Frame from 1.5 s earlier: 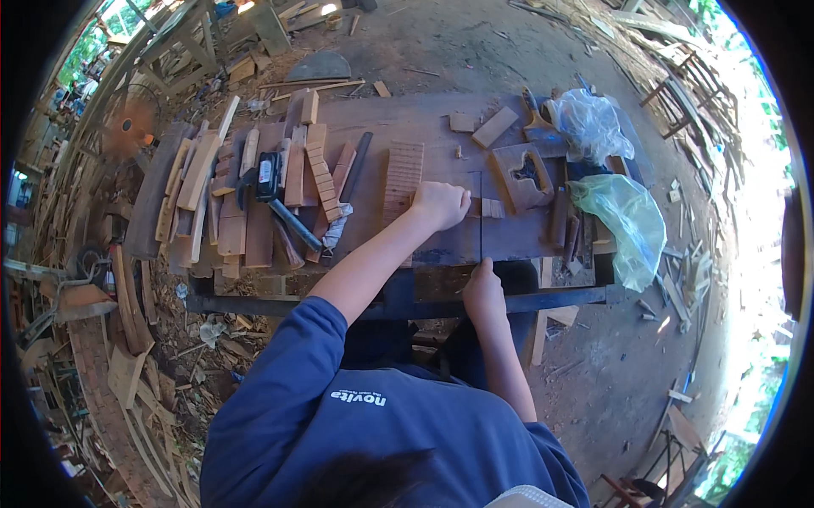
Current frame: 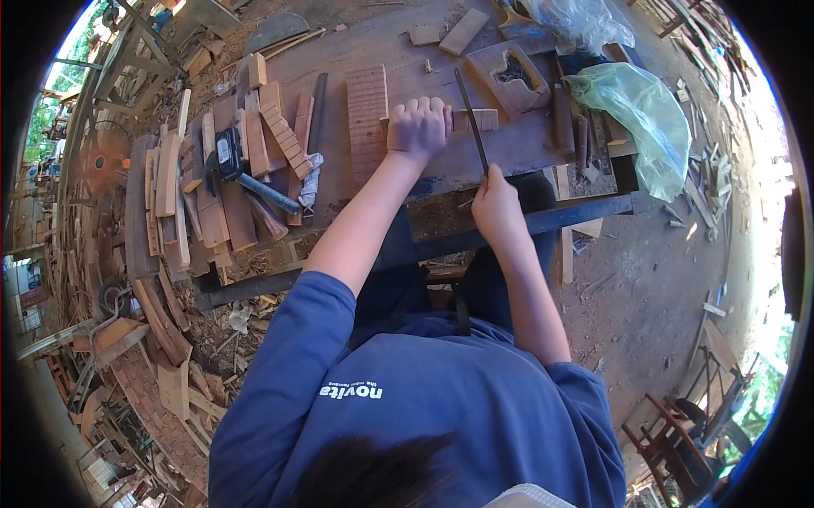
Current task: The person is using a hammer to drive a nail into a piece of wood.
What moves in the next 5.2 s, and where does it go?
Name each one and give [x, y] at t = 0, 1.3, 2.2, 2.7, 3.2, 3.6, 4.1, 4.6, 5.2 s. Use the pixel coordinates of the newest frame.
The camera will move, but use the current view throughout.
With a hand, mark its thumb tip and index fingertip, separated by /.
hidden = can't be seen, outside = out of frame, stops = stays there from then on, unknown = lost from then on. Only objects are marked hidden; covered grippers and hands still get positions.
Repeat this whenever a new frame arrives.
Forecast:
saw blade with cloth-wrapped handle: [477, 137] [492, 178] [489, 184] [491, 162] [483, 146] [484, 150] [483, 147] [484, 137] [482, 153]
narrow notched wood strip: [452, 121] [453, 126] [451, 142] [458, 128] stops
left hand: [445, 109]/[434, 113] [442, 132]/[441, 122] [446, 148]/[443, 127] [456, 127]/[440, 128] [452, 111]/[436, 131] [451, 111]/[436, 130] [451, 111]/[437, 130] [455, 107]/[439, 126] [448, 107]/[432, 129]
right hand: [482, 181]/[485, 181] [493, 224]/[498, 225] [493, 233]/[497, 234] [499, 211]/[504, 217] [490, 189]/[495, 191] [492, 193]/[497, 194] [489, 188]/[494, 189] [491, 175]/[496, 176] [487, 188]/[489, 190]

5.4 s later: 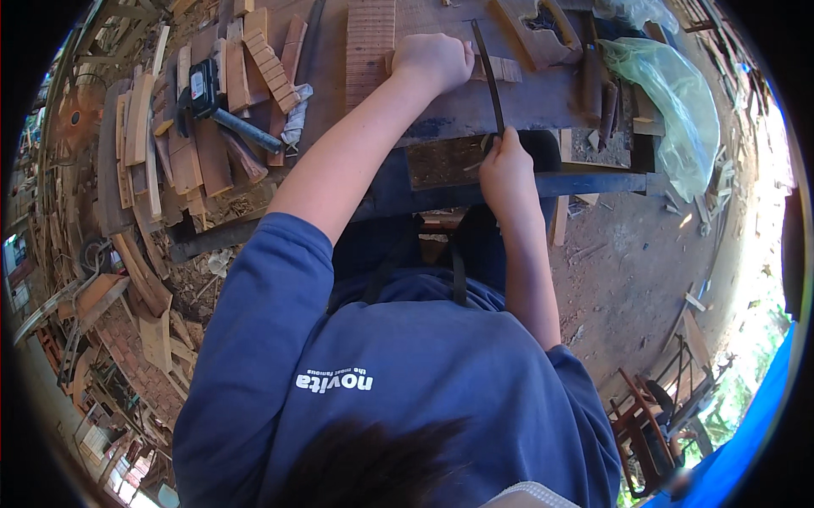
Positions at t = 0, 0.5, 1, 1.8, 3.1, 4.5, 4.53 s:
saw blade with cloth-wrapped handle: [495, 97] [491, 79] [492, 99] [487, 79] [511, 131] stops
narrow notched wood strip: [473, 66] [474, 65] [469, 54] [470, 57] [468, 58] [431, 75] [432, 75]
left hand: [466, 45]/[445, 66] [468, 46]/[446, 66] [465, 35]/[441, 50] [467, 39]/[443, 53] [456, 59]/[451, 47] [387, 87]/[381, 78] [398, 84]/[389, 71]
right hand: [494, 142]/[498, 145] [490, 134]/[498, 126] [490, 156]/[499, 144] [487, 123]/[492, 112] [512, 186]/[514, 179] [507, 177]/[509, 179] [507, 177]/[509, 179]

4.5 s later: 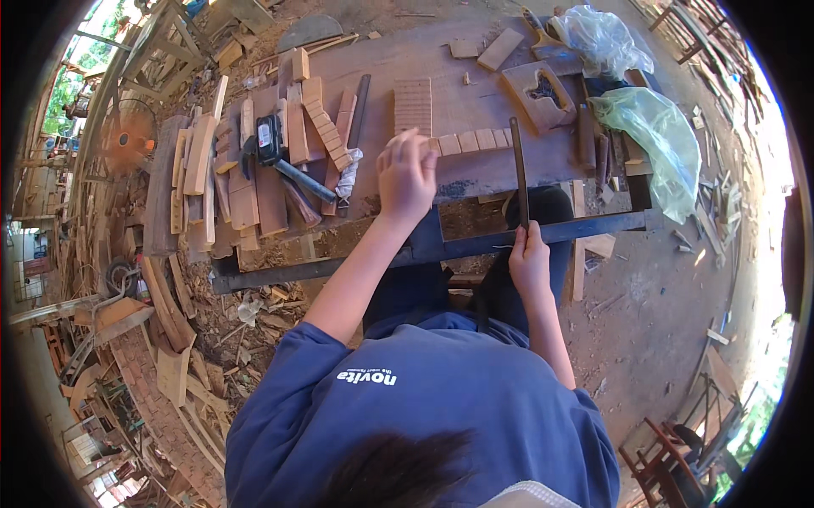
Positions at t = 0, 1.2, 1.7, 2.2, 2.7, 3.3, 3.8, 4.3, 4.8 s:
saw blade with cloth-wrapped handle: [523, 189] [526, 194] [548, 149] [525, 129] [413, 231] [445, 190] [479, 183] [318, 114] [341, 134]
narrow notched wood strip: [458, 144] [468, 146] [467, 177] [427, 199] [375, 182] [333, 176] [301, 121] [305, 132] [305, 132]
claw hammer: [287, 170] [287, 170] [287, 170] [287, 170] [287, 170] [287, 170] [287, 170] [287, 170] [270, 170]
large wooden-handled knife: [293, 190] [293, 190] [293, 190] [293, 190] [293, 190] [293, 190] [287, 188] [282, 185] [277, 209]
left hand: [432, 151]/[424, 141] [468, 141]/[458, 125] [445, 186]/[453, 162] [402, 215]/[396, 192] [384, 190]/[360, 190] [351, 166]/[335, 164] [313, 133]/[273, 127] [300, 203]/[292, 198] [292, 223]/[277, 217]
right hand: [521, 227]/[523, 229] [525, 228]/[525, 234] [503, 194]/[510, 175] [466, 204]/[469, 187] [423, 230]/[427, 225] [425, 232]/[423, 211] [460, 223]/[468, 187] [322, 151]/[321, 127] [301, 189]/[304, 173]

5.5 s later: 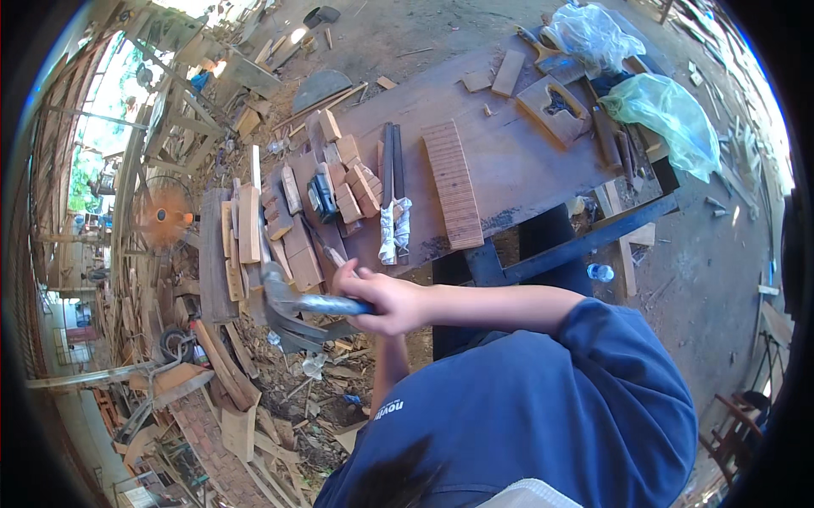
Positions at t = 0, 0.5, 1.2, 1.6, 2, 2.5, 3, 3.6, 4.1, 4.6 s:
claw hammer: [320, 304] [641, 276] [623, 237] [623, 236] [626, 235] [610, 235] [592, 178] [565, 150] [559, 138] [559, 133]
wide grooved wood plank: [453, 184] [484, 157] [478, 166] stops
small nail: hidden hidden hidden hidden [544, 105] [520, 132] [527, 135] stops
left hand: [394, 265]/[370, 258] [467, 198]/[472, 167] [561, 113]/[557, 109] [563, 110]/[561, 109] [542, 106]/[540, 102] [526, 133]/[517, 130] [534, 138]/[524, 132] [534, 144]/[520, 128] [493, 129]/[487, 122] [490, 133]/[488, 133]
right hand: [358, 318]/[351, 302] [620, 299]/[622, 293] [604, 252]/[606, 256] [608, 251]/[608, 256] [616, 252]/[613, 257] [603, 250]/[599, 256] [596, 194]/[588, 211] [572, 162]/[572, 185] [574, 147]/[577, 171] [569, 146]/[580, 163]

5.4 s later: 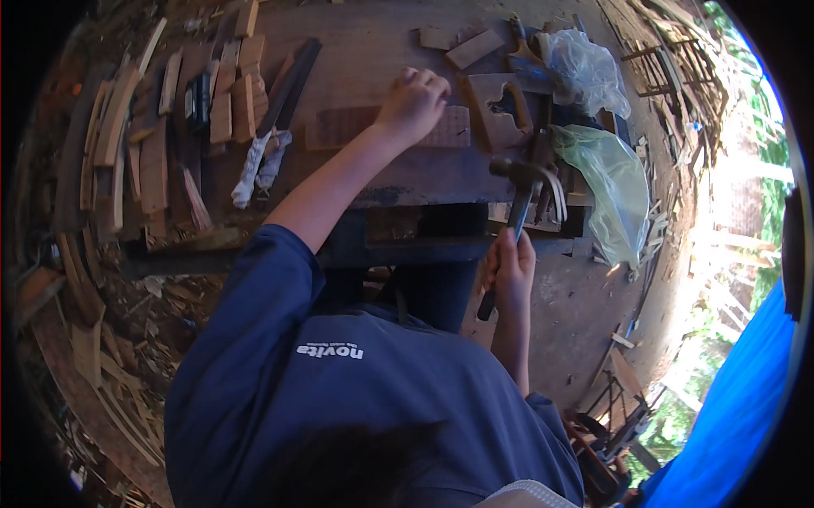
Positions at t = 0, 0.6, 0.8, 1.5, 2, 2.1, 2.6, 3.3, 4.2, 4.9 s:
claw hammer: [516, 216] [502, 225] [504, 226] [500, 227] [502, 227] [501, 227] [502, 227] [505, 224] hidden [514, 136]
left hand: [443, 99]/[444, 92] [500, 106]/[500, 101] [505, 101]/[504, 96] [447, 112]/[443, 108] [453, 109]/[452, 103] [454, 109]/[459, 106] [451, 115]/[449, 109] [450, 113]/[449, 108] [458, 119]/[456, 113] [432, 81]/[433, 82]
right hand: [501, 227]/[496, 239] [472, 239]/[485, 242] [476, 237]/[488, 241] [476, 234]/[488, 239] stops

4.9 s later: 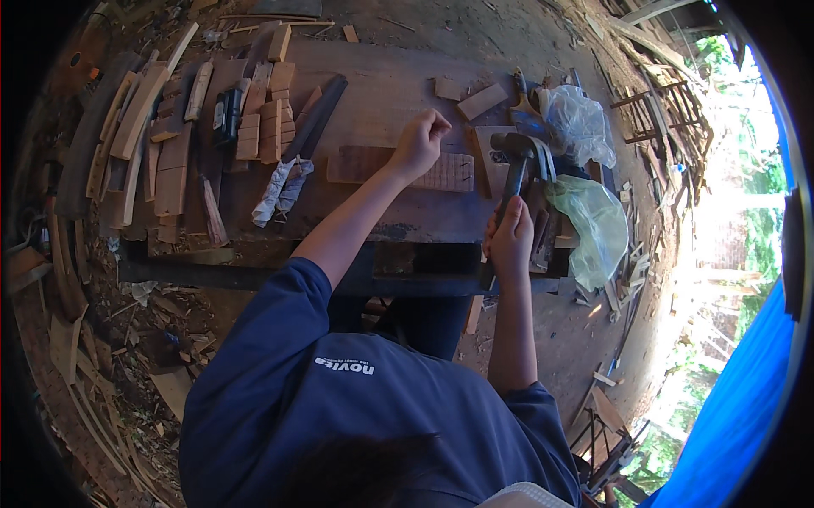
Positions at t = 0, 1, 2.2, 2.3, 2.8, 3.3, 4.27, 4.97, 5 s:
claw hammer: [514, 184] [500, 204] [492, 246] [490, 246] [486, 243] [493, 213] [501, 189] [503, 205] [506, 209]
small nail: hidden hidden [497, 134] [475, 137] [451, 158] [450, 162] stops
left hand: [444, 129]/[445, 130] [441, 123]/[439, 126] [488, 141]/[494, 138] [469, 143]/[475, 139] [448, 160]/[447, 157] [447, 164]/[445, 159] [433, 134]/[437, 132] [449, 164]/[455, 146] [451, 165]/[454, 147]
right hand: [512, 196]/[493, 213] [505, 215]/[488, 233] [490, 258]/[470, 260] [490, 257]/[470, 259] [486, 254]/[467, 260] [491, 228]/[474, 243] [497, 205]/[478, 219] [500, 217]/[481, 232] [502, 221]/[483, 235]

